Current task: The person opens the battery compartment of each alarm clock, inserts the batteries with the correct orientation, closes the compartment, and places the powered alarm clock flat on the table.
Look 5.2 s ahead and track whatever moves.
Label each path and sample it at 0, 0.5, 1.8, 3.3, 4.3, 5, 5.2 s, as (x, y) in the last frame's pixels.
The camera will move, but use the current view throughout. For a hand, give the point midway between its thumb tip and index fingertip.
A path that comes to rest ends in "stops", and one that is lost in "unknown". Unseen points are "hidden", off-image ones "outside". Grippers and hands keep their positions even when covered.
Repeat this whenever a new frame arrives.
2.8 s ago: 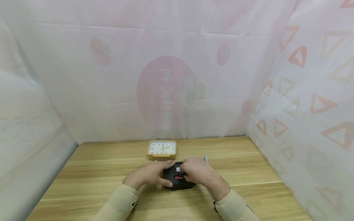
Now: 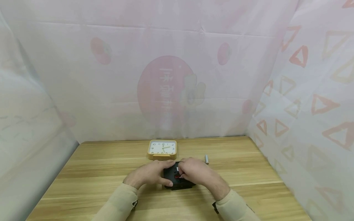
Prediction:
black alarm clock: (180, 175) (180, 175) (180, 175) (181, 173) (183, 163) (184, 157) (183, 156)
left hand: (170, 172) (170, 172) (170, 173) (168, 171) (171, 165) (169, 155) (170, 153)
right hand: (177, 175) (177, 176) (178, 177) (186, 159) (186, 155) (189, 152) (189, 152)

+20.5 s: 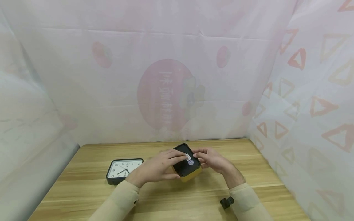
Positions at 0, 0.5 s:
yellow alarm clock: (186, 163) (185, 176)
right hand: (187, 154) (185, 161)

